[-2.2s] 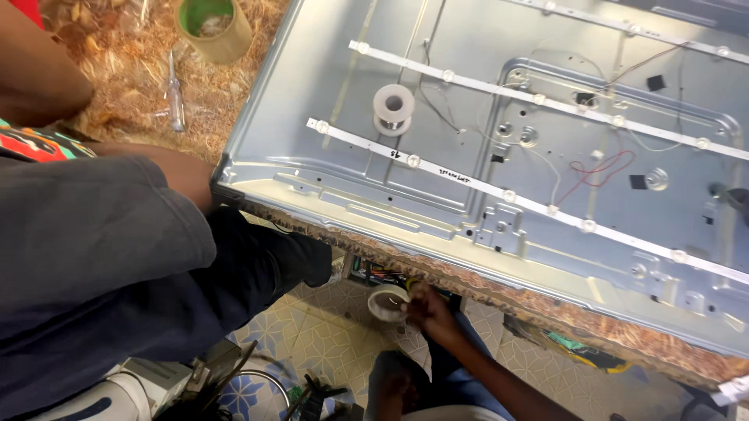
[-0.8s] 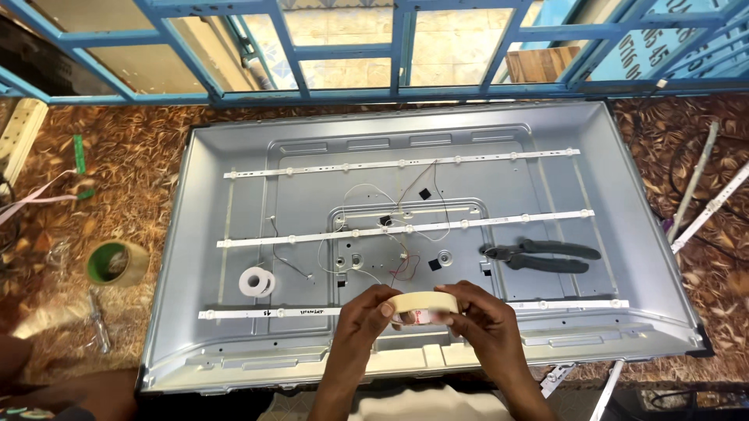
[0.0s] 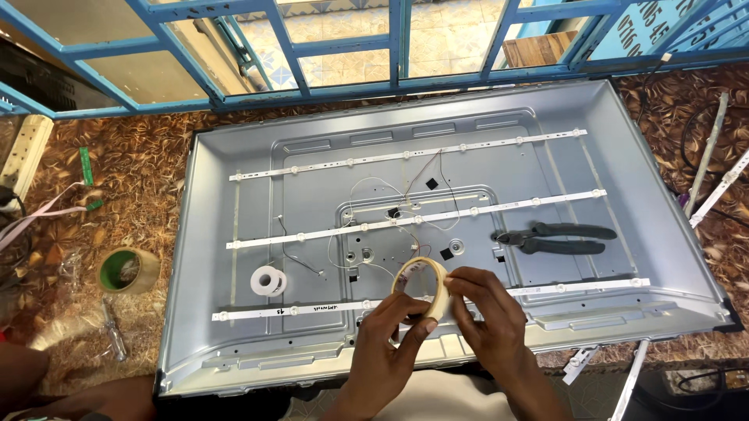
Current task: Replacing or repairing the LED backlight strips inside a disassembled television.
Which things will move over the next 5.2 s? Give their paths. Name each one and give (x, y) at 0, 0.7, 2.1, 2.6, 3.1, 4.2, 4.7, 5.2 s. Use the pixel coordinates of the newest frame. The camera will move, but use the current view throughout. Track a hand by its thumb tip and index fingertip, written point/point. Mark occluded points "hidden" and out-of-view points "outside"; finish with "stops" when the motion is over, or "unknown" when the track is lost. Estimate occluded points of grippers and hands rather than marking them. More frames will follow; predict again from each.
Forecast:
cream masking tape roll: (420, 290) (419, 287) (416, 336) (397, 317) (372, 318) (370, 314) (385, 314) (325, 280)
left hand: (430, 318)/(429, 317) (427, 311)/(426, 317) (419, 350)/(437, 320) (408, 328)/(409, 332) (399, 331)/(401, 324) (396, 333)/(402, 328) (412, 347)/(418, 343) (353, 284)/(353, 282)
right hand: (452, 293)/(448, 282) (449, 290)/(445, 277) (425, 343)/(428, 345) (436, 318)/(436, 298) (409, 334)/(407, 325) (411, 330)/(406, 317) (428, 333)/(428, 340) (499, 267)/(502, 263)

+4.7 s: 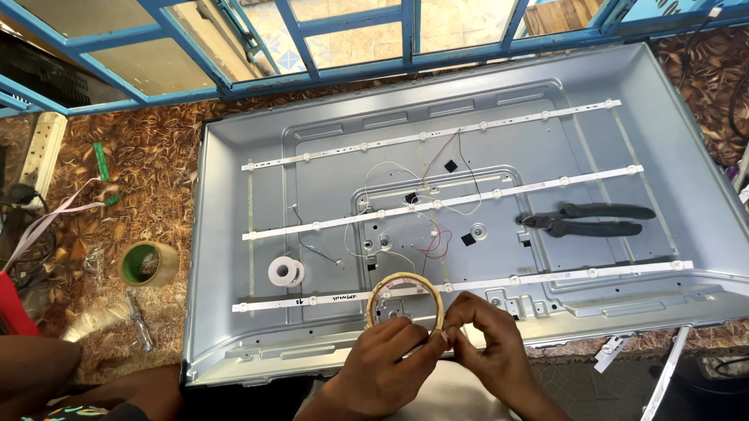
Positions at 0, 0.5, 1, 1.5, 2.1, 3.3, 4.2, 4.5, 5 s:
cream masking tape roll: (405, 306) (341, 269) (345, 275) stops
small piece of masking tape: hidden (525, 249) (464, 190) (440, 208) (428, 213) (421, 209) stops
left hand: (435, 343)/(442, 338) (370, 273)/(370, 272) (419, 227)/(415, 219) (420, 223)/(431, 217) (416, 222)/(423, 215) (425, 218)/(430, 216) (423, 217)/(424, 214) (421, 214)/(422, 212) (418, 213)/(417, 210)
right hand: (451, 326)/(451, 333) (525, 253)/(528, 249) (456, 212)/(464, 188) (444, 211)/(440, 206) (438, 214)/(426, 199) (429, 216)/(417, 205) (428, 214)/(430, 216) (426, 213)/(428, 215) (424, 216)/(424, 219)

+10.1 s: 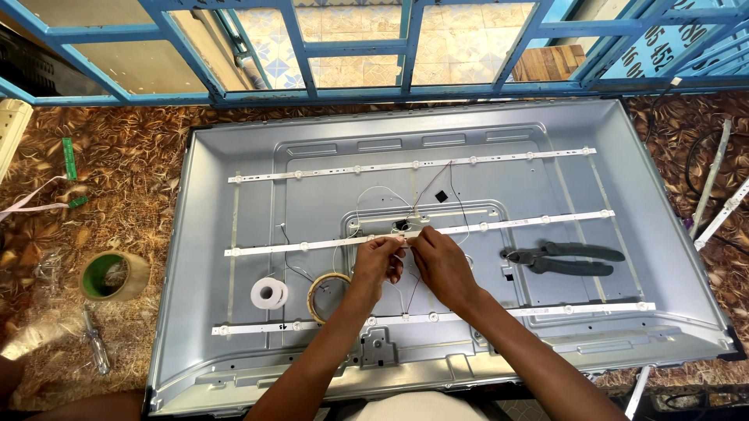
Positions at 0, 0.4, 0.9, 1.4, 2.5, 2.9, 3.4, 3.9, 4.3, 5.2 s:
cream masking tape roll: (332, 298) (332, 298) (332, 298) (332, 298) (332, 298) (332, 298) (332, 298) (332, 298) (334, 298) (401, 309)
left hand: (402, 237)/(405, 244) (398, 245)/(408, 244) (406, 243)/(405, 240) (407, 240)/(405, 240) (408, 237)/(407, 241) (403, 239)/(410, 242) (403, 238)/(409, 241) (401, 251)/(390, 241) (351, 319)/(351, 313) (424, 329)/(417, 330)
right hand: (413, 250)/(408, 246) (412, 245)/(413, 244) (411, 244)/(408, 246) (412, 244)/(409, 241) (408, 250)/(411, 253) (408, 253)/(412, 256) (406, 261)/(407, 257) (414, 272)/(408, 267) (414, 307)/(408, 303) (439, 321)/(440, 321)

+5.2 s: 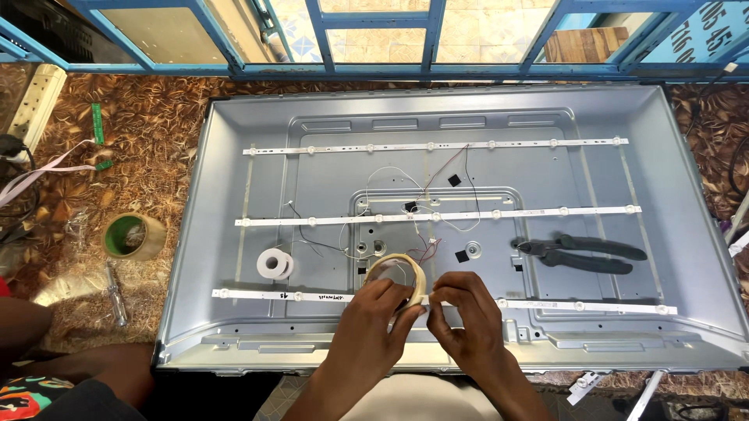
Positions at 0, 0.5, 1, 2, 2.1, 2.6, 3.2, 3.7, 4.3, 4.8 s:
cream masking tape roll: (396, 282) (385, 281) (388, 280) (339, 242) (344, 247) stops
small piece of masking tape: hidden hidden hidden (521, 256) (530, 253) (537, 239) (504, 209) (474, 201) stops
left hand: (419, 305)/(412, 306) (415, 302)/(405, 302) (418, 303)/(409, 303) (363, 256)/(357, 254) (367, 262)/(360, 257) (447, 219)/(445, 215) (477, 214)/(473, 212) (468, 202)/(472, 196) (473, 197)/(474, 199) (473, 195)/(475, 197)
right hand: (434, 298)/(435, 298) (417, 312)/(420, 282) (425, 298)/(427, 294) (524, 261)/(526, 253) (531, 259)/(534, 251) (539, 243)/(550, 224) (513, 208)/(515, 192) (479, 199)/(483, 186) (477, 197)/(482, 189) (480, 197)/(479, 198)

